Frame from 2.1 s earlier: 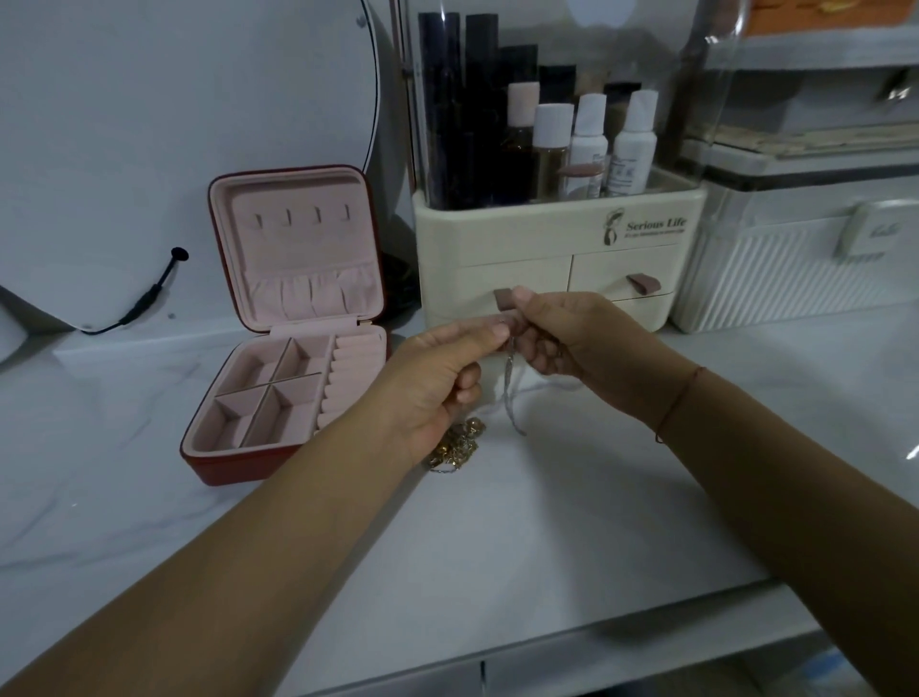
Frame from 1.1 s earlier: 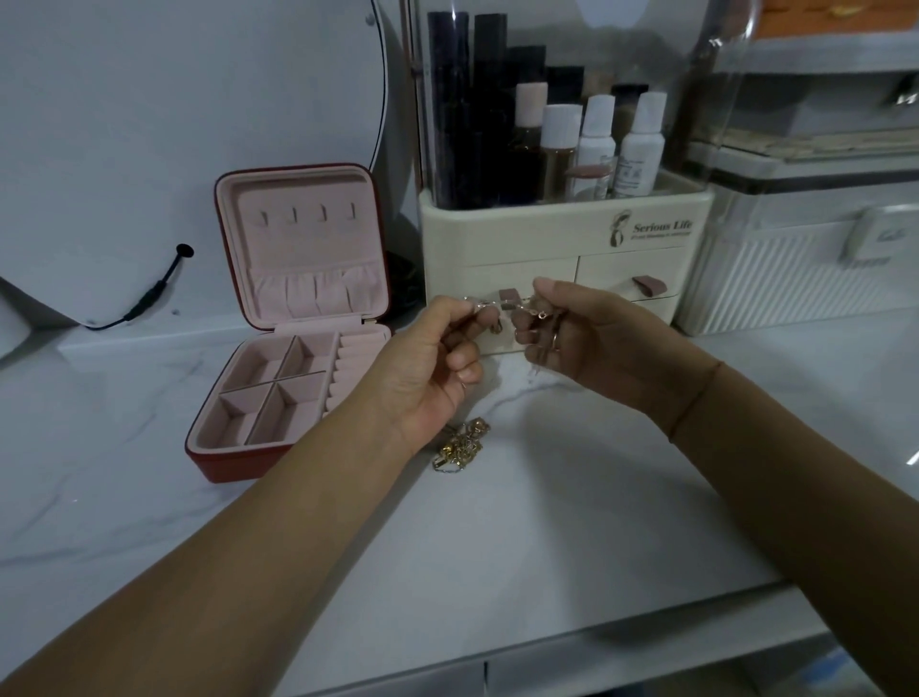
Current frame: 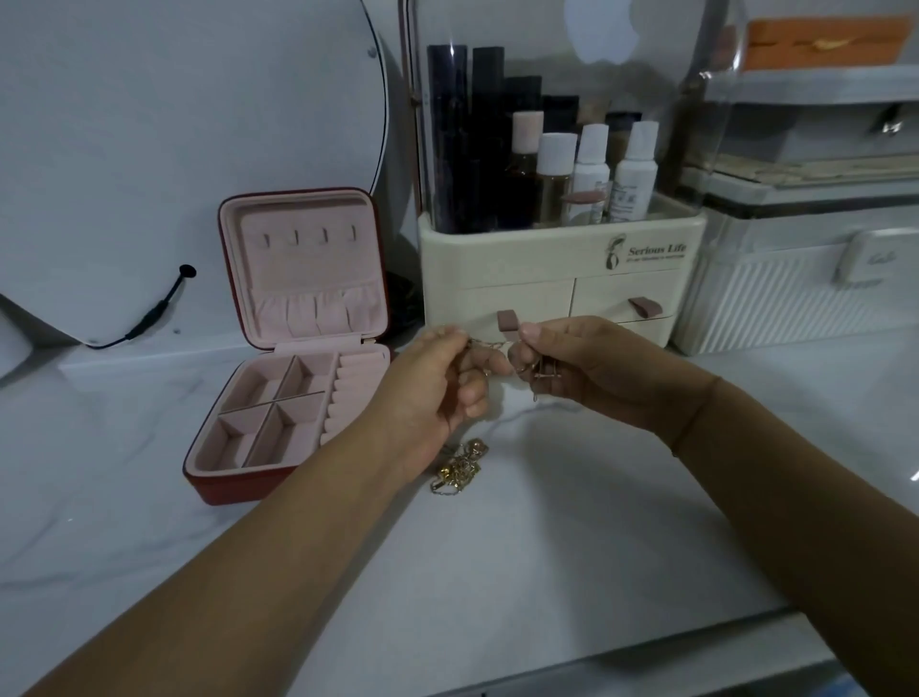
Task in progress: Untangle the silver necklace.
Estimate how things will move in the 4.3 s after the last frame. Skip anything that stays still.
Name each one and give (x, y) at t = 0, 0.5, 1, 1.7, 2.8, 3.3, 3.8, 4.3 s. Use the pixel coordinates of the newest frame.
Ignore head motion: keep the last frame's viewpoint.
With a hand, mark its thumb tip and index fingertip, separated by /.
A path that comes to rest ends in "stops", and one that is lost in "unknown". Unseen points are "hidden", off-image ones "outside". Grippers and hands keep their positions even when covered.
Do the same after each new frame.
silver necklace: (503, 352) (515, 351) (510, 358) (522, 371) (516, 373) (512, 364) (508, 341) (527, 361)
left hand: (465, 332)/(472, 331) (478, 343)/(485, 355) (467, 328)/(482, 343) (529, 364)/(530, 350) (506, 354)/(516, 375) (498, 338)/(498, 362) (443, 296)/(450, 319) (436, 290)/(438, 324)
right hand: (513, 329)/(519, 365) (538, 326)/(540, 347) (544, 328)/(542, 350) (536, 336)/(528, 343) (528, 338)/(534, 354) (550, 318)/(546, 331) (547, 325)/(558, 341) (563, 314)/(576, 337)

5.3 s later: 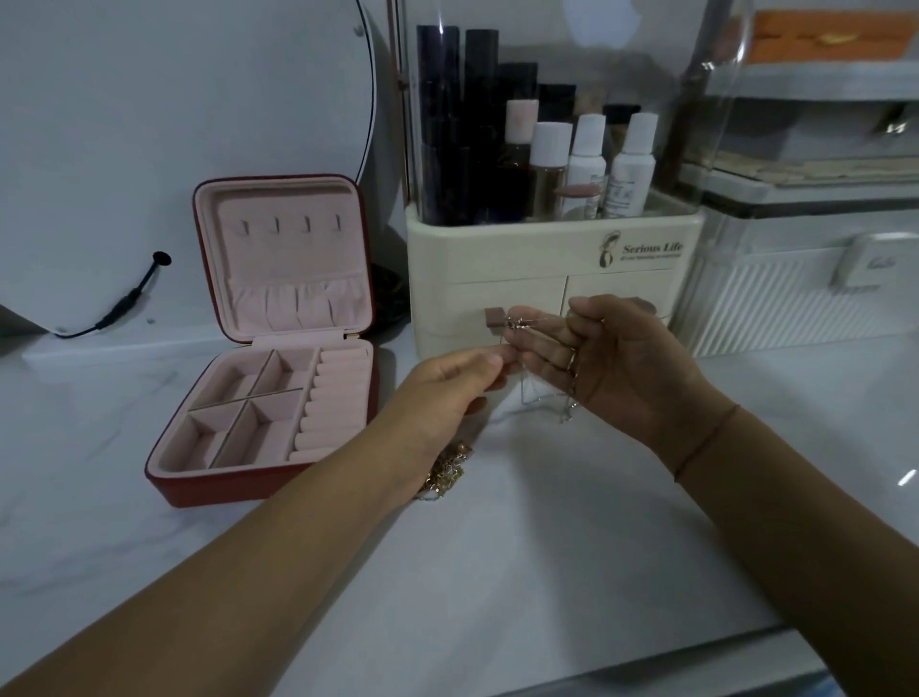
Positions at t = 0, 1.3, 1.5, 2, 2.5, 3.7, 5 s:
silver necklace: (528, 345) (496, 378) (510, 347) (494, 285) (492, 278) (547, 361) (526, 332)
left hand: (497, 356)/(518, 350) (505, 330)/(506, 377) (481, 319)/(483, 367) (402, 275)/(407, 334) (394, 265)/(407, 292) (541, 376)/(559, 370) (534, 367)/(526, 382)
right hand: (565, 307)/(596, 336) (504, 361)/(499, 363) (516, 307)/(511, 316) (564, 238)/(553, 253) (571, 243)/(543, 258) (512, 275)/(515, 297) (544, 256)/(536, 281)

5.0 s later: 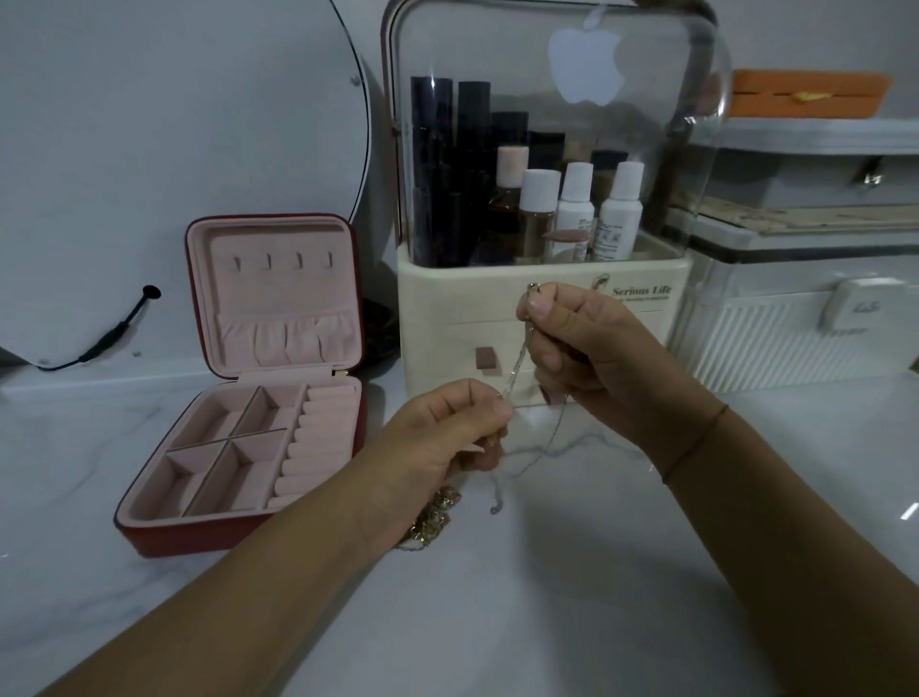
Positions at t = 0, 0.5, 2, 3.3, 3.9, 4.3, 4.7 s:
silver necklace: (514, 377) (505, 378) (489, 382) (486, 350) (517, 351) (506, 367) (539, 340)
left hand: (522, 412)/(514, 429) (472, 387)/(495, 395) (409, 331)/(407, 357) (461, 376)/(476, 384) (482, 397)/(493, 393) (466, 379)/(489, 383) (476, 405)/(477, 406)
right hand: (532, 301)/(524, 325) (537, 305)/(530, 326) (521, 341)/(532, 369) (563, 299)/(548, 325) (573, 286)/(563, 308) (538, 306)/(511, 332) (612, 243)/(612, 269)

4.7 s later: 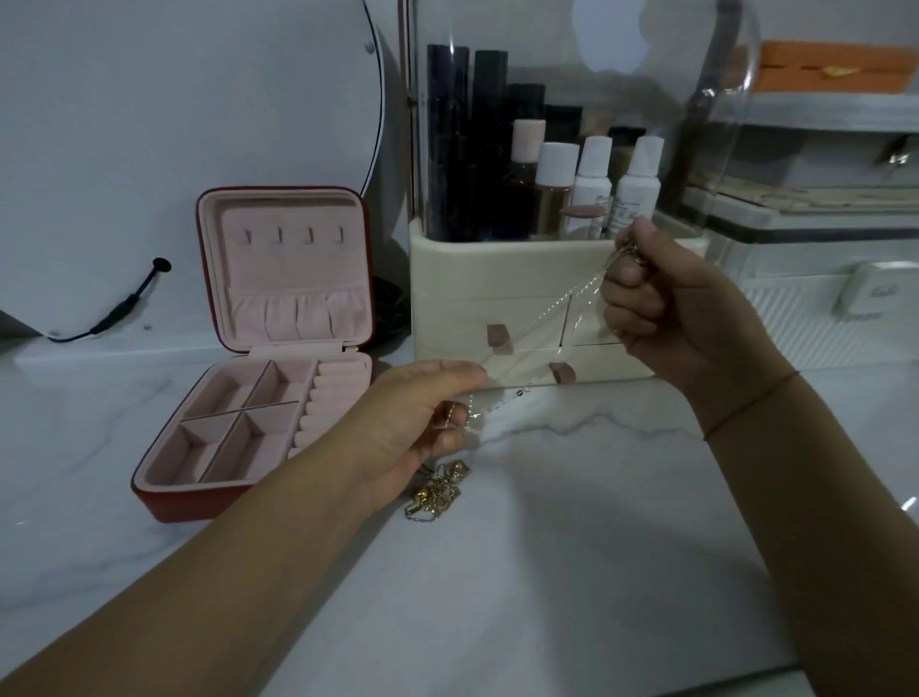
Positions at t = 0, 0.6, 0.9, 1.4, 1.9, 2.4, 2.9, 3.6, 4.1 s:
silver necklace: (553, 316) (552, 316) (552, 340) (497, 387) (486, 396) (493, 396) (485, 393) (494, 394) (484, 397)
left hand: (488, 381)/(489, 383) (458, 383)/(482, 373) (476, 364)/(494, 372) (503, 354)/(513, 344) (490, 353)/(495, 354) (494, 366)/(497, 374) (483, 371)/(494, 371) (498, 369)/(498, 360) (486, 367)/(490, 372)
right hand: (630, 219)/(631, 244) (640, 221)/(624, 236) (602, 248)/(581, 264) (493, 322)/(480, 342) (484, 334)/(461, 344) (495, 362)/(473, 350) (495, 360)/(482, 347) (493, 357)/(479, 347) (485, 367)/(473, 355)

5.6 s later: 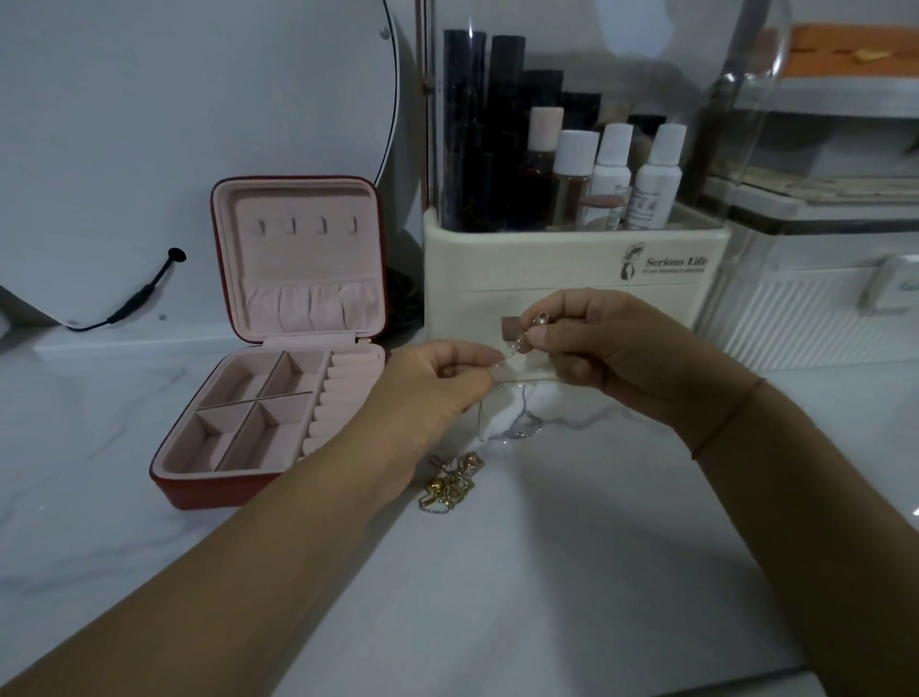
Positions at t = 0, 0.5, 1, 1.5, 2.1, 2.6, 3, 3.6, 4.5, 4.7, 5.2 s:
silver necklace: (510, 377) (538, 325) (543, 341) (553, 344) (524, 378) (518, 384) (516, 385) (522, 391) (494, 378) (490, 384) (491, 400)
left hand: (491, 376)/(507, 358) (494, 360)/(495, 342) (463, 310)/(485, 318) (489, 347)/(510, 351) (516, 340)/(519, 348) (512, 359)/(517, 358) (499, 355)/(500, 354) (516, 358)/(521, 367) (486, 333)/(481, 342) (485, 334)/(487, 347) (489, 325)/(521, 331)
right hand: (528, 338)/(519, 330) (597, 307)/(586, 298) (611, 327)/(599, 327) (620, 295)/(606, 294) (529, 346)/(511, 345) (521, 353)/(498, 342) (526, 348)/(488, 338) (517, 341)/(484, 348) (483, 378)/(489, 348) (493, 356)/(494, 349) (489, 412)/(483, 400)

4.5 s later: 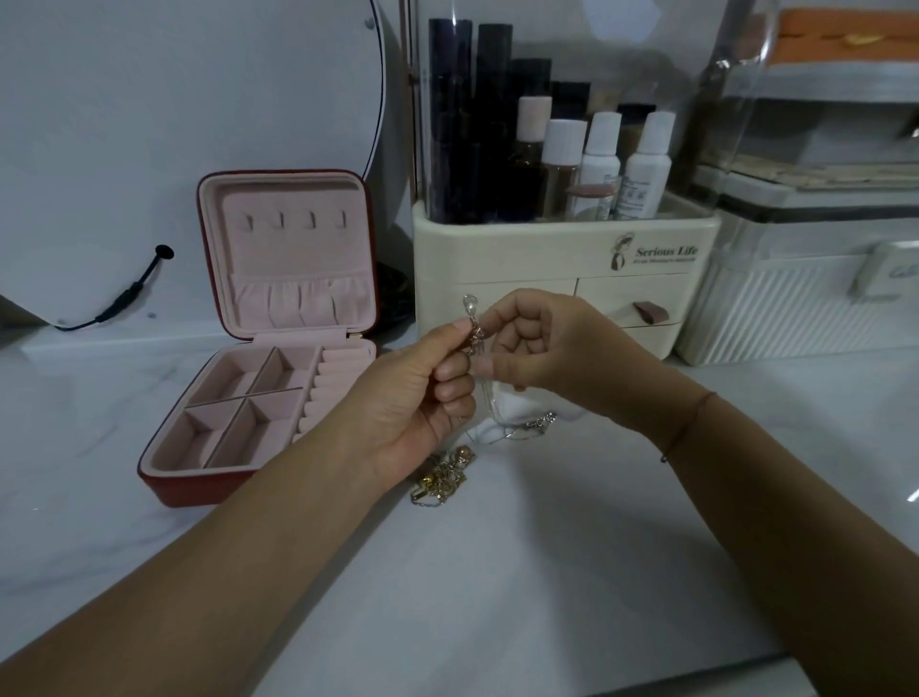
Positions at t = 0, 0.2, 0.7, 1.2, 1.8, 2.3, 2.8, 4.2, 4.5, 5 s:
silver necklace: (484, 371) (480, 377) (481, 393) (492, 375) (505, 386) (509, 387) (495, 388) stops
left hand: (476, 325)/(471, 335) (475, 326)/(476, 340) (477, 317)/(509, 322) (437, 316)/(459, 320) (504, 357)/(514, 359) (509, 361)/(520, 362) (493, 334)/(502, 354) (483, 331)/(499, 342) (497, 340)/(503, 341) (503, 341)/(505, 353)
right hand: (473, 370)/(479, 341) (482, 348)/(484, 342) (480, 405)/(474, 393) (503, 350)/(492, 344) (518, 311)/(496, 316) (516, 309)/(497, 312) (498, 375)/(489, 363) (503, 347)/(513, 350) (495, 363)/(477, 359) (504, 349)/(499, 355)

